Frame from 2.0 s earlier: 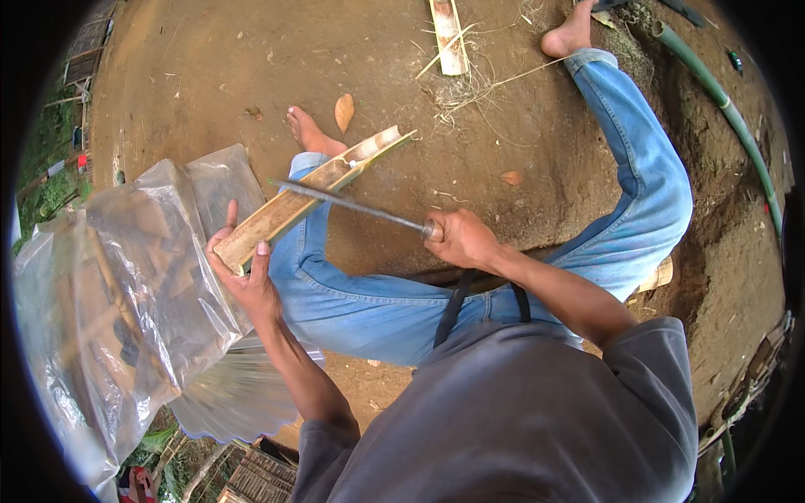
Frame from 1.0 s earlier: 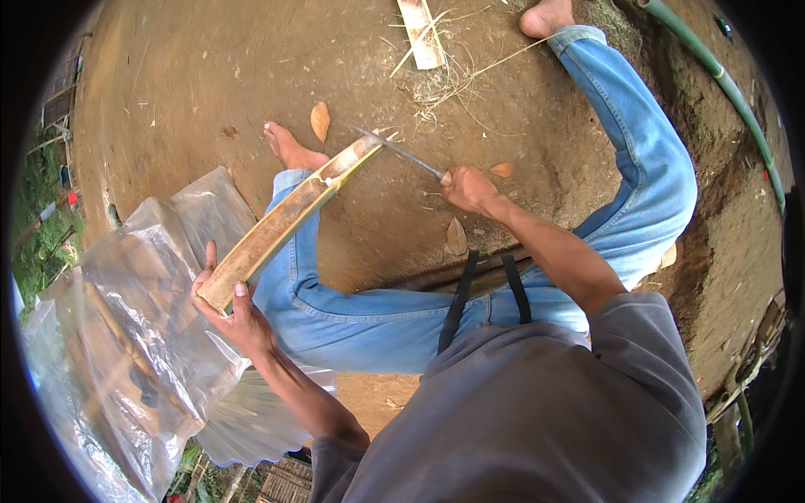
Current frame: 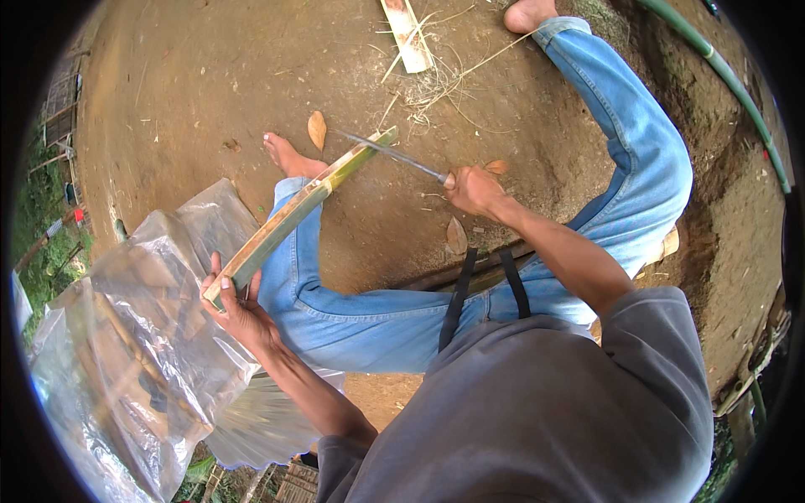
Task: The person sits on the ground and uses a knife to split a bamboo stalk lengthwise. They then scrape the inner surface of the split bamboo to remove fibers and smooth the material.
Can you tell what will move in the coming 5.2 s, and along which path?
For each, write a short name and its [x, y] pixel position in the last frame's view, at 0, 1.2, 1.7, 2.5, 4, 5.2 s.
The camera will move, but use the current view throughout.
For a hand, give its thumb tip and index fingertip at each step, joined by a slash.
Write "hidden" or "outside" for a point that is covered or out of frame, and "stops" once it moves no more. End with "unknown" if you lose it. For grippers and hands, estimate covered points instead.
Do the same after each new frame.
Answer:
long knife with orange handle: [409, 161] [397, 176] [373, 216] [388, 189] [458, 122] [504, 86]
pale split bamboo half: [296, 210] [309, 230] [314, 239] [315, 233] [311, 77] [311, 77]
split bamboo half with reddish interior: [405, 28] [405, 28] [405, 28] [405, 28] [405, 28] [416, 54]
left hand: [218, 273]/[210, 271] [279, 302]/[235, 285] [305, 310]/[252, 296] [299, 317]/[249, 306] [387, 188]/[337, 190] [440, 156]/[432, 153]
right hand: [447, 185]/[453, 186] [441, 212]/[445, 210] [432, 231]/[434, 228] [437, 197]/[442, 198] [474, 159]/[490, 171] [491, 109]/[501, 121]

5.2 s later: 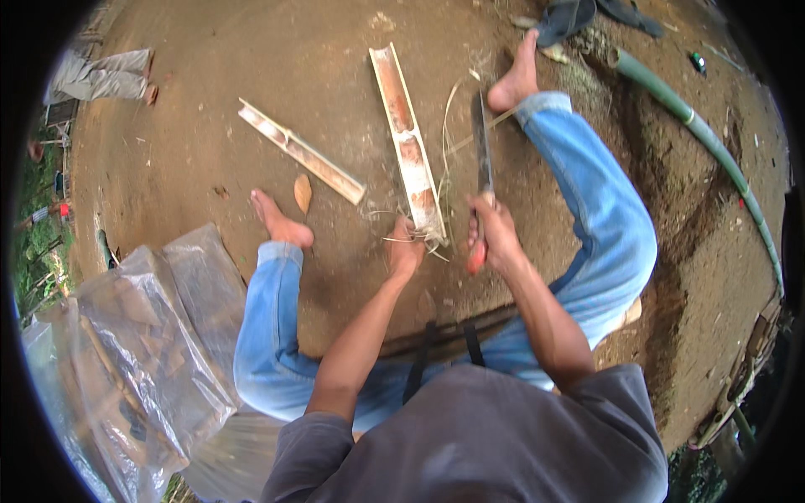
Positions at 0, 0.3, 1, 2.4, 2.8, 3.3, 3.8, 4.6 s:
long knife with orange handle: [484, 176] [506, 163] [491, 172] [360, 256] [375, 243] [389, 231] [343, 275] [417, 209]
split bamboo half with reddish interior: [406, 141] [424, 160] [400, 137] [306, 258] [304, 246] [303, 236] [301, 244] [305, 238]
left hand: [419, 232]/[412, 228] [410, 324]/[411, 316] [378, 121]/[373, 114] [262, 303]/[215, 286] [257, 304]/[212, 287] [245, 300]/[205, 284] [232, 292]/[199, 278] [227, 290]/[196, 278]
right hand: [470, 198]/[478, 209] [486, 189]/[491, 199] [475, 202]/[481, 213] [415, 282]/[414, 278] [420, 269]/[424, 267] [437, 250]/[439, 249] [408, 286]/[407, 280] [452, 235]/[456, 239]

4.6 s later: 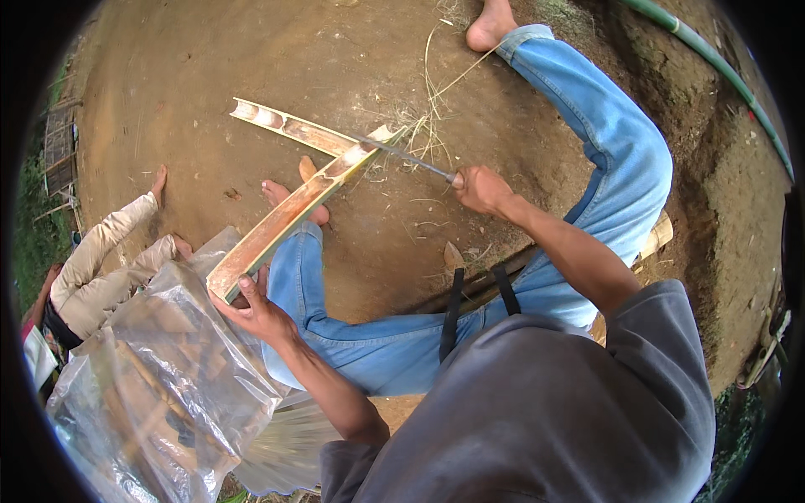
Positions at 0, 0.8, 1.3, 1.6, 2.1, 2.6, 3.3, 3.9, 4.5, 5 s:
long knife with orange handle: [419, 163] [391, 188] [406, 168] [422, 154] [381, 213] [384, 228] [414, 169] [425, 167] [343, 233] [404, 188]
split bamboo half with reddish interior: [299, 205] [323, 235] [315, 230] [310, 231] [305, 235] [300, 230] [295, 225] [290, 219] stops
left hand: [240, 276]/[213, 275] [297, 317]/[242, 301] [288, 315]/[237, 300] [278, 312]/[232, 300] [266, 309]/[227, 305] [251, 301]/[219, 296] [237, 292]/[209, 286] [230, 275]/[200, 270] [221, 263]/[201, 263] [222, 268]/[200, 267]
right hand: [460, 181]/[465, 185] [435, 217]/[434, 212] [439, 191]/[444, 192] [449, 173]/[457, 174] [432, 238]/[434, 233] [444, 233]/[446, 226] [454, 194]/[458, 191] [454, 192]/[461, 191] [407, 249]/[411, 243] [443, 217]/[448, 216]

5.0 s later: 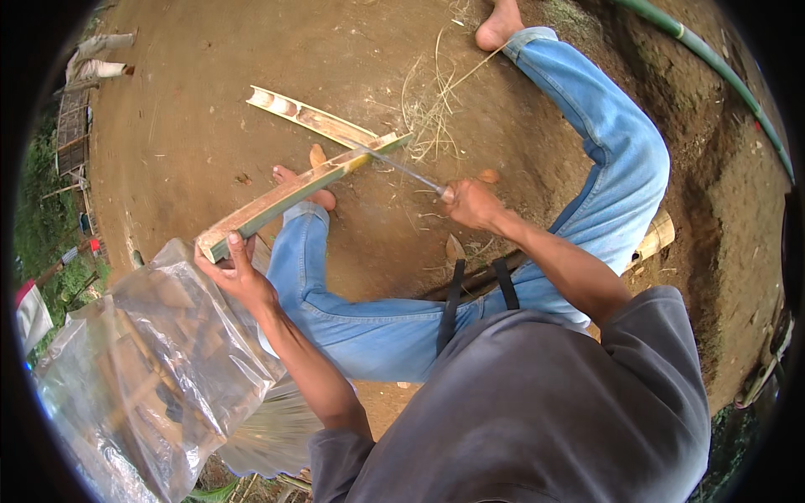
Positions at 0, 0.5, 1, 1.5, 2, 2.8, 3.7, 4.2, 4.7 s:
long knife with orange handle: [409, 174] [443, 152] [396, 199] [407, 204] [421, 189] [433, 173] [423, 176] [429, 171] [449, 171]
left hand: [225, 230]/[204, 231] [221, 225]/[202, 224] [243, 247]/[205, 232] [252, 251]/[210, 236] [252, 250]/[210, 234] [244, 248]/[208, 235] [234, 240]/[207, 234] stops
right hand: [445, 203]/[450, 203] [466, 177]/[473, 184] [442, 232]/[448, 231] [453, 234]/[458, 231] [459, 225]/[463, 224] [463, 207]/[470, 209] [455, 213]/[461, 210] [461, 200]/[467, 203] [459, 197]/[468, 207]

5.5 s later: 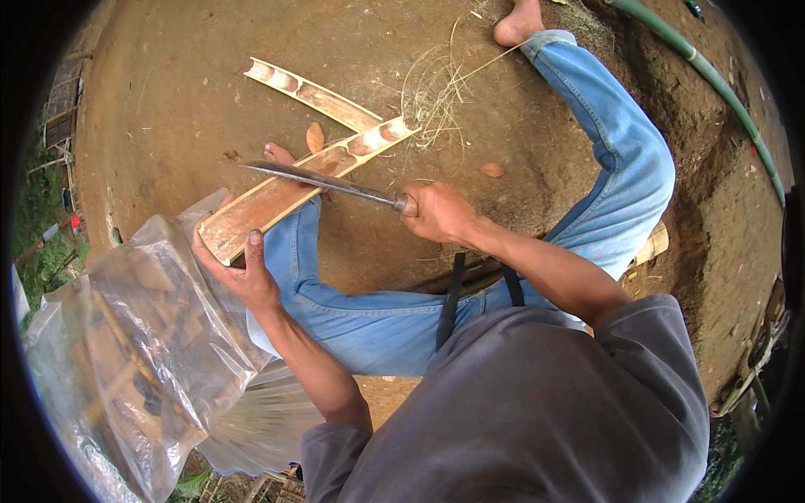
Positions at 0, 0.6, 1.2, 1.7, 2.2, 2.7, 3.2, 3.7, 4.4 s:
long knife with orange handle: [352, 190] [369, 175] [360, 179] [363, 182] [364, 171] [385, 164] [391, 161] [409, 158] [436, 139]
split bamboo half with reddish interior: [302, 181] [308, 179] [308, 177] [307, 179] [307, 179] [320, 181] [319, 181] [317, 179] [310, 175]
left hand: [253, 226]/[209, 214] [254, 230]/[208, 216] [252, 232]/[208, 219] [255, 235]/[208, 221] [257, 235]/[209, 221] [272, 244]/[213, 221] [269, 244]/[212, 223] [263, 245]/[208, 225] [243, 236]/[200, 218]
right hand: [411, 206]/[414, 203] [425, 200]/[428, 199] [416, 206]/[415, 204] [419, 204]/[420, 204] [414, 193]/[417, 195] [432, 197]/[436, 195] [434, 197]/[435, 196] [438, 191]/[443, 193] [463, 170]/[466, 173]

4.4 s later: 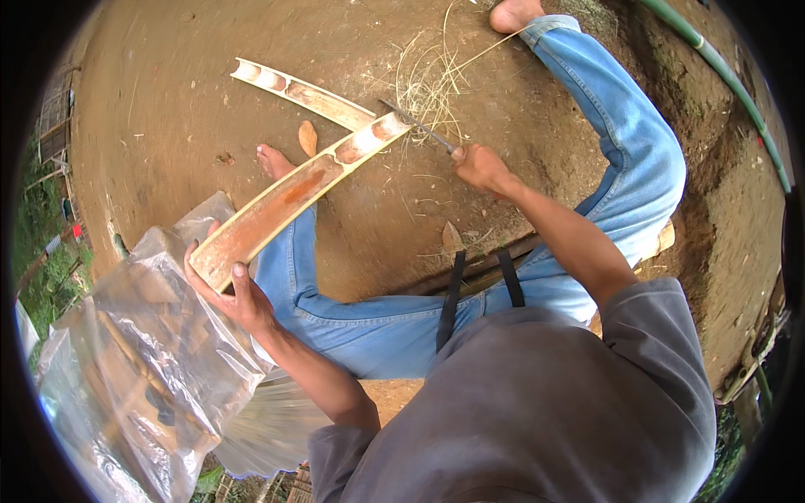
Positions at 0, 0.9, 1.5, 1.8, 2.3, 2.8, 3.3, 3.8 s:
long knife with orange handle: [430, 135] [372, 180] [373, 177] [366, 188] [379, 168] [395, 149] [418, 150] [428, 138]
left hand: [235, 262]/[192, 245] [235, 259]/[195, 246] [235, 258]/[195, 246] [239, 259]/[198, 247] [242, 263]/[199, 248] [242, 269]/[200, 252] [238, 271]/[197, 254] [240, 244]/[210, 240]
right hand: [460, 165]/[464, 167] [426, 207]/[428, 204] [426, 209]/[425, 205] [422, 213]/[420, 211] [424, 203]/[426, 204] [429, 185]/[435, 188] [441, 171]/[447, 177] [448, 158]/[456, 164]

